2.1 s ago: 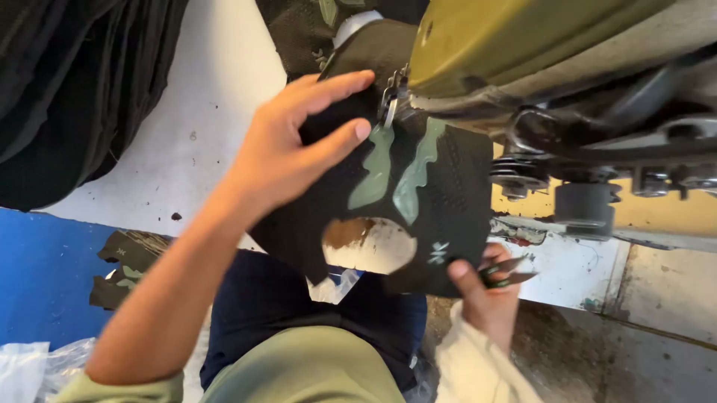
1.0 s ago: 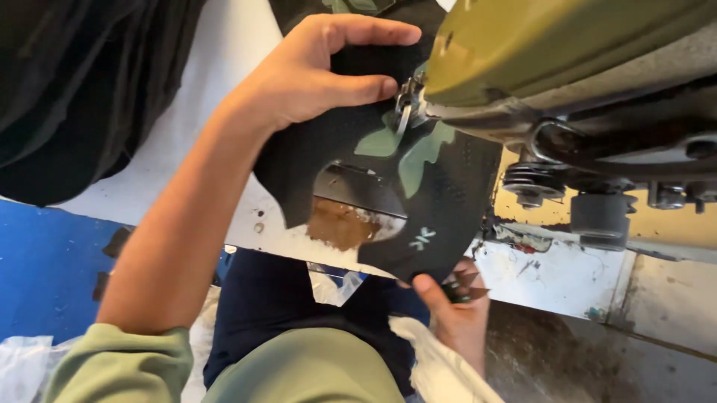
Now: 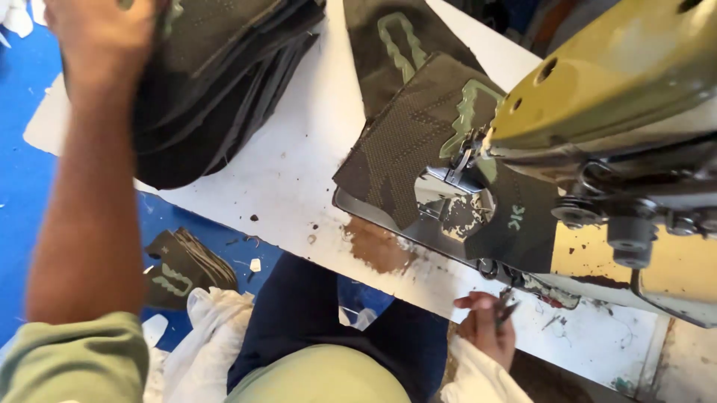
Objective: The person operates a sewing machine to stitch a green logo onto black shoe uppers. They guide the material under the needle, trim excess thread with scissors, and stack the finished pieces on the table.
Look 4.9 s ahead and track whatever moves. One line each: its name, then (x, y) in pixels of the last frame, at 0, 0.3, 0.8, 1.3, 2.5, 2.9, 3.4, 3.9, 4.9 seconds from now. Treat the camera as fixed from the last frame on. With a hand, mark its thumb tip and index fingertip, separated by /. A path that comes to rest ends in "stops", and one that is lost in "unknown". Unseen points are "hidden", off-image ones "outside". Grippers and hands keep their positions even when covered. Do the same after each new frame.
black shoe upper with green logo: (448, 134) (448, 134) (448, 134) (448, 134) (464, 95) (468, 95) (423, 81) stops
black shoe upper with green logo: hidden (179, 46) (388, 353) (452, 225) (450, 183) (450, 183) (450, 183) (443, 189) (448, 167)
green-handled thread snips: (503, 308) (464, 314) (461, 384) (522, 296) hidden hidden (541, 255) (517, 260) hidden
right hand: (487, 301)/(473, 299) (443, 304)/(437, 300) (440, 371)/(428, 331) (470, 279)/(499, 242) (520, 163)/(533, 147) (568, 184)/(539, 194) (504, 251)/(513, 246) (468, 239)/(495, 211) (485, 206)/(498, 188)

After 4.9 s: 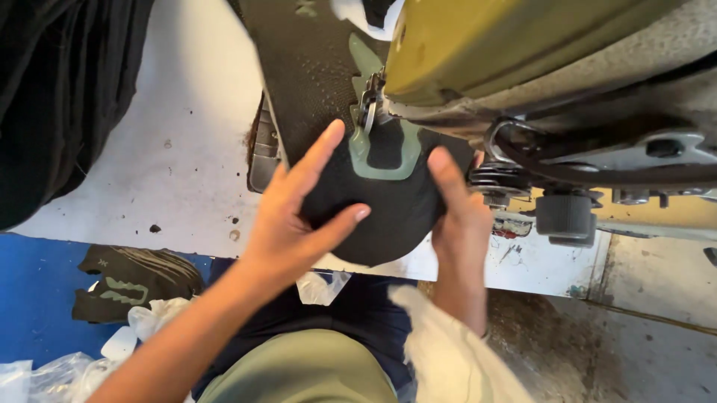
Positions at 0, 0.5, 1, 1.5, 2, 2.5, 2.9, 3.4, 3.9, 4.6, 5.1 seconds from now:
black shoe upper with green logo: (375, 129) (359, 122) (349, 103) (386, 135) (390, 140) (387, 165) (393, 165) (368, 177) (369, 161) (370, 141) (367, 134)
green-handled thread snips: hidden hidden hidden (498, 224) (432, 252) (428, 246) (518, 202) (444, 281) (497, 269) (521, 242) (440, 292)
left hand: (363, 214)/(340, 125) (341, 190)/(328, 97) (367, 185)/(339, 104) (326, 135)/(317, 78) (372, 187)/(331, 122) (341, 146)/(362, 60) (361, 177)/(350, 118) (333, 144)/(344, 96) (335, 139)/(333, 77) (336, 141)/(320, 80) (354, 97)/(376, 36)
right hand: (436, 160)/(450, 133) (438, 161)/(441, 142) (491, 116)/(473, 104) (453, 200)/(461, 199) (401, 227)/(405, 210) (415, 239)/(407, 234) (502, 199)/(506, 184) (401, 273)/(409, 244) (455, 259)/(469, 250) (482, 231)/(493, 227) (398, 283)/(414, 269)

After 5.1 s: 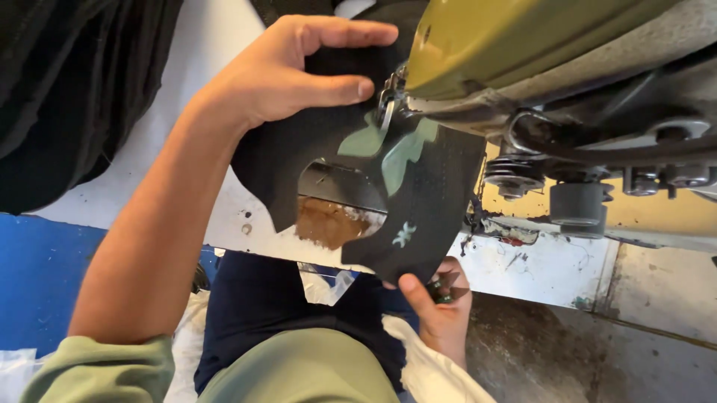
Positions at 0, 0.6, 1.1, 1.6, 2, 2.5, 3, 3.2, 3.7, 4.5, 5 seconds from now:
black shoe upper with green logo: (381, 129) (365, 104) (390, 45) (390, 45) (390, 45) (390, 45) (390, 45) (390, 45) (401, 19) (298, 23) (298, 23)
black shoe upper with green logo: hidden outside (44, 16) (231, 129) (407, 236) (387, 178) (380, 157) (377, 154) (377, 154) (380, 159) (383, 145)
green-handled thread snips: (445, 290) (496, 247) (438, 280) (417, 342) (494, 312) (482, 253) (485, 227) (474, 211) (477, 217) (483, 228) (488, 197)
left hand: (369, 95)/(391, 37) (334, 47)/outside outside unknown
right hand: (404, 280)/(420, 267) (467, 232)/(467, 227) (427, 275)/(408, 270) (403, 353)/(394, 289) (440, 296)/(490, 243) (425, 236)/(481, 180) (427, 208)/(472, 151) (479, 199)/(480, 181) (462, 120)/(480, 114) (426, 213)/(442, 180) (439, 177)/(451, 154)

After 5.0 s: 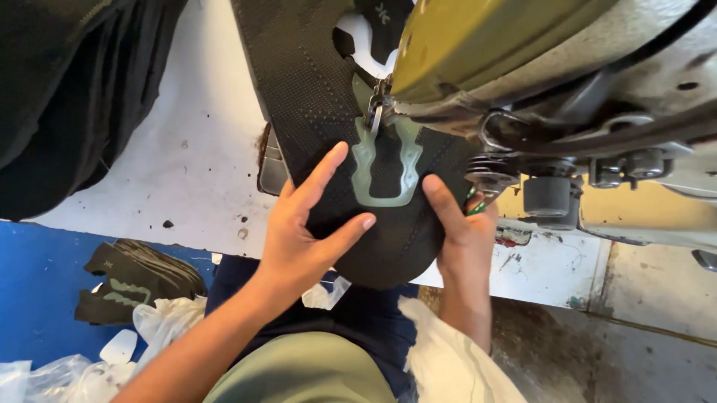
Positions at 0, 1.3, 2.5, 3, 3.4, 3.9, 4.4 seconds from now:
black shoe upper with green logo: (379, 151) (370, 127) (385, 130) (397, 151) (394, 159) (387, 169) (362, 175)
green-handled thread snips: (479, 201) hidden hidden (438, 270) (468, 242) (503, 209) (439, 282)
left hand: (369, 220)/(342, 147) (382, 202)/(355, 146) (350, 158)/(356, 93) (370, 203)/(347, 153) (370, 183)/(351, 108) (342, 171)/(333, 110) (334, 145)/(348, 98)
right hand: (433, 182)/(445, 160) (461, 140)/(464, 125) (489, 163)/(476, 157) (408, 241)/(407, 243) (375, 264)/(373, 263) (501, 218)/(478, 199) (400, 269)/(414, 239)

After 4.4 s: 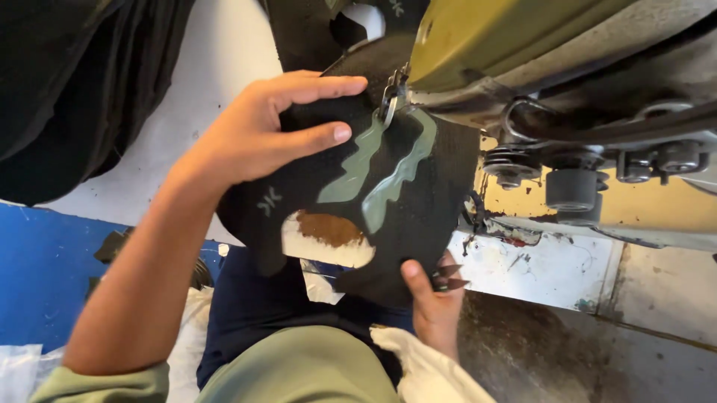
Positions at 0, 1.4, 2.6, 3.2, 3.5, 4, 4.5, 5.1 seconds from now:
black shoe upper with green logo: (375, 168) (376, 134) (377, 103) stops
black shoe upper with green logo: hidden hidden (70, 18) (112, 248) (388, 263) (388, 199) (381, 181) (385, 155)
green-handled thread snips: (447, 279) (471, 272) (447, 272) (418, 339) (481, 345) (499, 259) (490, 235) (518, 228)
left hand: (346, 138)/(361, 89) (357, 103)/(369, 48) outside (19, 320)/(47, 278) (341, 327)/(338, 266) (360, 212)/(346, 130) (354, 185)/(335, 100) (239, 64)/(243, 46)
right hand: (408, 265)/(422, 235) (431, 266)/(453, 258) (436, 263)/(418, 263) (386, 338)/(379, 307) (425, 322)/(467, 276) (432, 250)/(455, 205) (430, 222)/(450, 183) (526, 211)/(511, 207)

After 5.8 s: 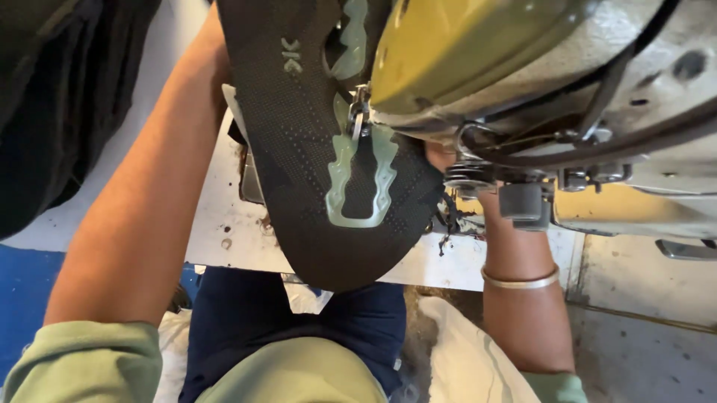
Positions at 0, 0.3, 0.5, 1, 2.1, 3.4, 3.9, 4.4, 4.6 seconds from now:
black shoe upper with green logo: (353, 39) (357, 21) (344, 18) stops
black shoe upper with green logo: (350, 159) (350, 159) (350, 159) (344, 163) (343, 149) (333, 128) (372, 162) (365, 157) (365, 169)
green-handled thread snips: hidden hidden hidden (448, 211) (431, 204) hidden (418, 269) hidden hidden
left hand: (256, 24)/(249, 10) (243, 15)/outside (225, 59)/(174, 22) (339, 243)/(316, 181) (324, 216)/(311, 131) (329, 180)/(305, 110) (328, 191)/(309, 155) (335, 185)/(307, 114) (320, 174)/(307, 89)
right hand: (449, 127)/(459, 108) (455, 141)/(463, 125) (446, 189)/(454, 190) (398, 200)/(419, 166) (398, 186)/(411, 162) (450, 131)/(443, 131) (386, 239)/(403, 223) (354, 266)/(352, 265) (382, 248)/(378, 231)

